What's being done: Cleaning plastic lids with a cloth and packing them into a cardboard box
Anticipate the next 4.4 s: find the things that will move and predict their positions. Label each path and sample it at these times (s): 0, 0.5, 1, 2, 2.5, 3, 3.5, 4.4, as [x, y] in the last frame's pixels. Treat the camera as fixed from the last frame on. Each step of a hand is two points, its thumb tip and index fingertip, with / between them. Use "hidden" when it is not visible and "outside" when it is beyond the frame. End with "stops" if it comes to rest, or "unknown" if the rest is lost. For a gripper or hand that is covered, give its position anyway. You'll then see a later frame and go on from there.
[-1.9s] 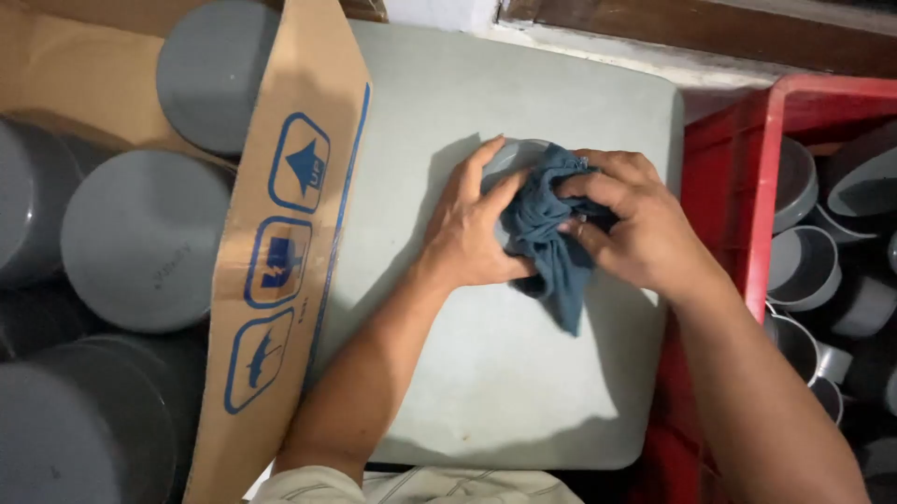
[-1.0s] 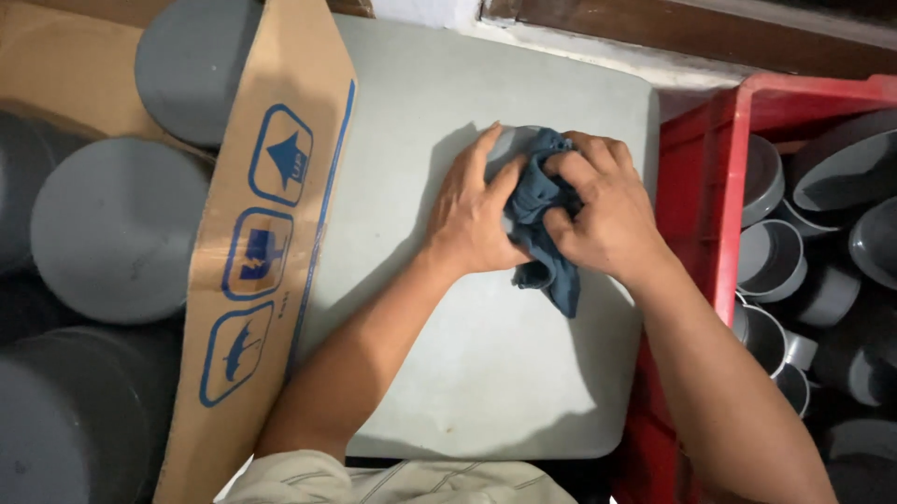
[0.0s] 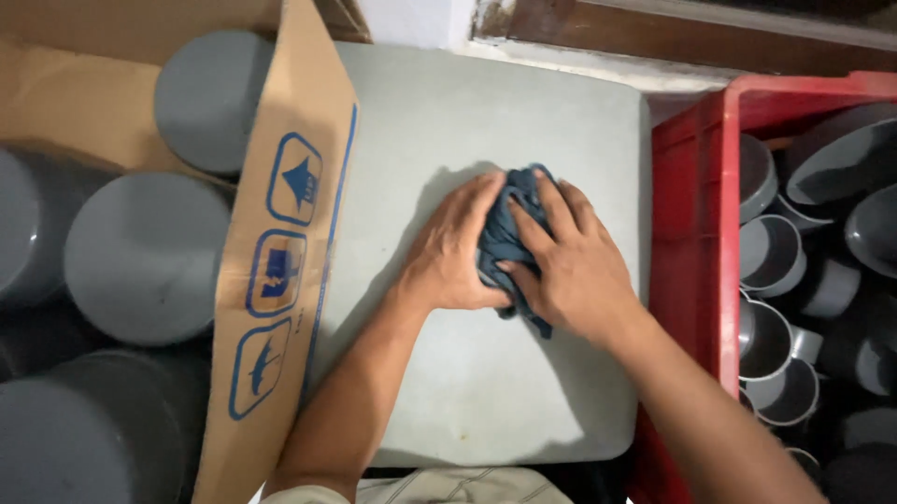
dark blue cloth: [516, 241] [518, 248] [521, 259] [534, 247] [548, 238] [536, 254] [522, 252] [525, 254]
left hand: [508, 293]/[500, 178] [521, 306]/[510, 185] [528, 298]/[510, 181] [530, 303]/[514, 184] [533, 310]/[516, 183] [509, 302]/[526, 193] [501, 286]/[510, 194] [507, 289]/[515, 194]
right hand: [506, 269]/[510, 203] [526, 277]/[509, 231] [528, 280]/[502, 246] [547, 260]/[538, 221] [561, 248]/[561, 207] [543, 262]/[543, 196] [518, 270]/[509, 209] [529, 275]/[516, 214]

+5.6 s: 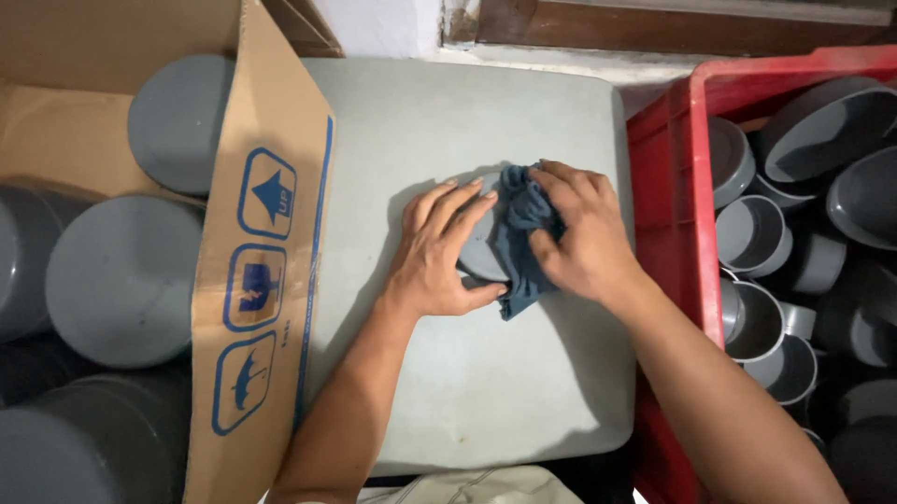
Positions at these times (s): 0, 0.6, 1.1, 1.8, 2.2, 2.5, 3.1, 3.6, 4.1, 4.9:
dark blue cloth: [527, 232] [499, 262] [516, 243] [499, 250] [505, 247] [523, 241] [509, 257] [505, 263] [511, 249] [506, 261]
right hand: [539, 231]/[530, 175] [507, 281]/[476, 229] [528, 240]/[508, 189] [499, 272]/[492, 206] [493, 255]/[495, 202] [521, 223]/[523, 179] [502, 268]/[490, 223] [496, 264]/[490, 216] [508, 245]/[507, 194] [498, 258]/[491, 215]

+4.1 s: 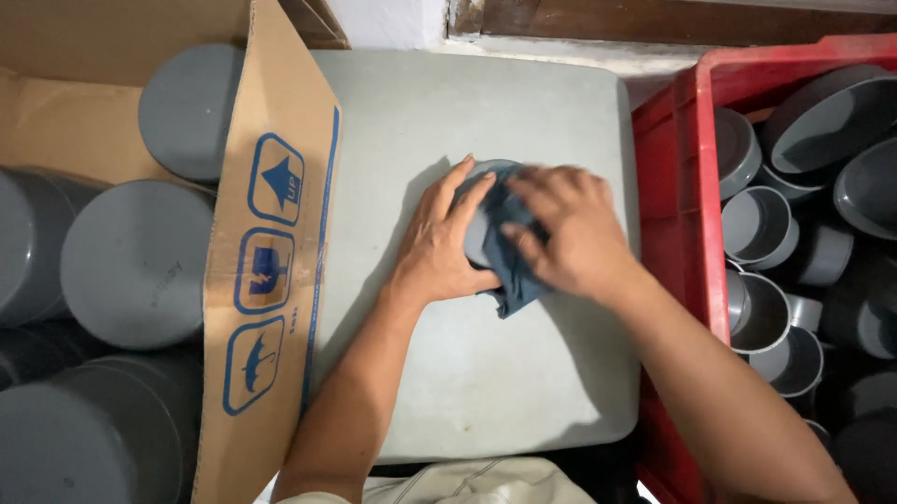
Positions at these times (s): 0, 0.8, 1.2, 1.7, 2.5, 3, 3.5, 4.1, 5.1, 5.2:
round grey plastic lid: [505, 217] [497, 214] [495, 215] [486, 222] [497, 236] [485, 234] [479, 232] stops
dark blue cloth: [514, 241] [509, 252] [542, 218] [505, 223] [515, 242] [504, 240] [492, 225] [485, 245] [490, 227] [485, 233]
left hand: [495, 271]/[493, 172] [506, 263]/[491, 181] [481, 234]/[461, 178] [490, 254]/[466, 192] [503, 237]/[494, 193] [497, 274]/[493, 195] [487, 292]/[471, 190] [488, 289]/[479, 194] [475, 284]/[482, 212] [478, 292]/[473, 210]
right hand: [510, 236]/[509, 185] [501, 249]/[494, 206] [542, 206]/[556, 158] [497, 266]/[500, 215] [519, 233]/[513, 183] [500, 309]/[487, 200] [502, 267]/[494, 222] [505, 303]/[486, 235] [509, 269]/[466, 242] [494, 291]/[466, 253]

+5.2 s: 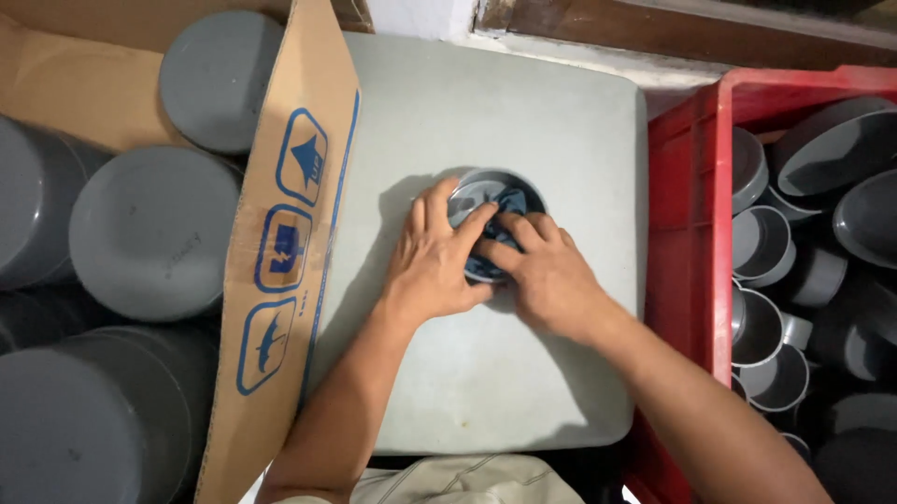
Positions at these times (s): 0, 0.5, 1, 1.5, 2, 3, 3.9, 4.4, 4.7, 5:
round grey plastic lid: [495, 225] [493, 230] [496, 232] [502, 236] [505, 233] [507, 233] [505, 226] [507, 239] [500, 235] [500, 229]
left hand: [487, 288]/[490, 207] [498, 298]/[504, 203] [491, 296]/[500, 199] [495, 308]/[506, 209] [496, 310]/[517, 214] [504, 298]/[513, 208] [502, 291]/[510, 206] [507, 306]/[516, 217] [501, 305]/[505, 203] [494, 293]/[502, 203]
right hand: [502, 290]/[479, 249] [506, 283]/[480, 259] [524, 278]/[479, 255] [543, 279]/[495, 257] [556, 269]/[500, 259] [558, 272]/[500, 260] [554, 276]/[492, 252] [552, 280]/[498, 267] [525, 287]/[482, 259] [518, 288]/[484, 251]

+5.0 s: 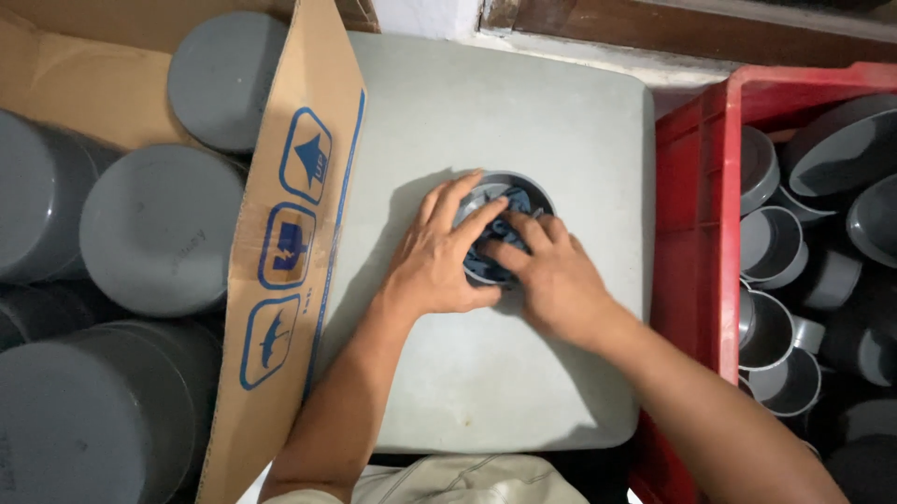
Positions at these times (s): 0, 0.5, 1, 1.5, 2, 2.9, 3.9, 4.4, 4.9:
right hand: [520, 287]/[486, 250] [514, 292]/[482, 252] [525, 283]/[497, 278] [542, 284]/[503, 278] [552, 285]/[492, 261] [545, 282]/[488, 249] [524, 286]/[486, 249] [529, 280]/[486, 245] [522, 277]/[483, 243]

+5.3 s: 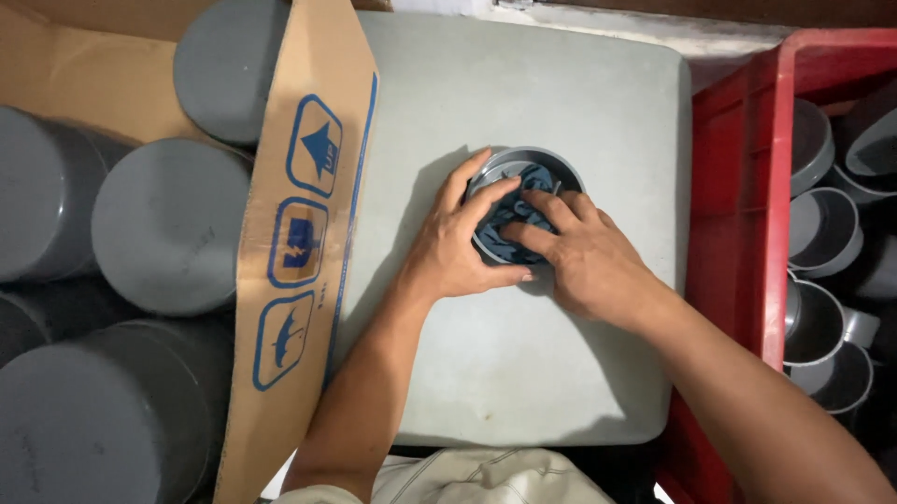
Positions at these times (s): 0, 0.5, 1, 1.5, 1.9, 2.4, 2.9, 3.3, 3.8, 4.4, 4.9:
round grey plastic lid: [527, 204] [528, 206] [525, 208] [523, 206] [500, 188] [482, 172] [527, 219] [521, 213] [530, 224] [512, 248] [37, 363]
dark blue cloth: [520, 214] [520, 217] [518, 217] [523, 216] [541, 226] [581, 242] [588, 255] stops
left hand: [528, 280]/[519, 181] [526, 281]/[521, 176] [524, 282]/[518, 183] [520, 278]/[522, 188] [510, 255]/[479, 158] [507, 236]/[412, 138] [472, 201]/[464, 162] [486, 196]/[475, 176] [505, 214]/[489, 165] [516, 385]/[465, 229] unknown
right hand: [555, 266]/[508, 232] [556, 270]/[508, 231] [556, 274]/[506, 233] [548, 272]/[511, 234] [607, 255]/[571, 231] [617, 293]/[625, 272] [552, 256]/[579, 178] [536, 268]/[577, 156] [516, 300]/[550, 175] [533, 360]/[566, 167] [317, 447]/[119, 160]

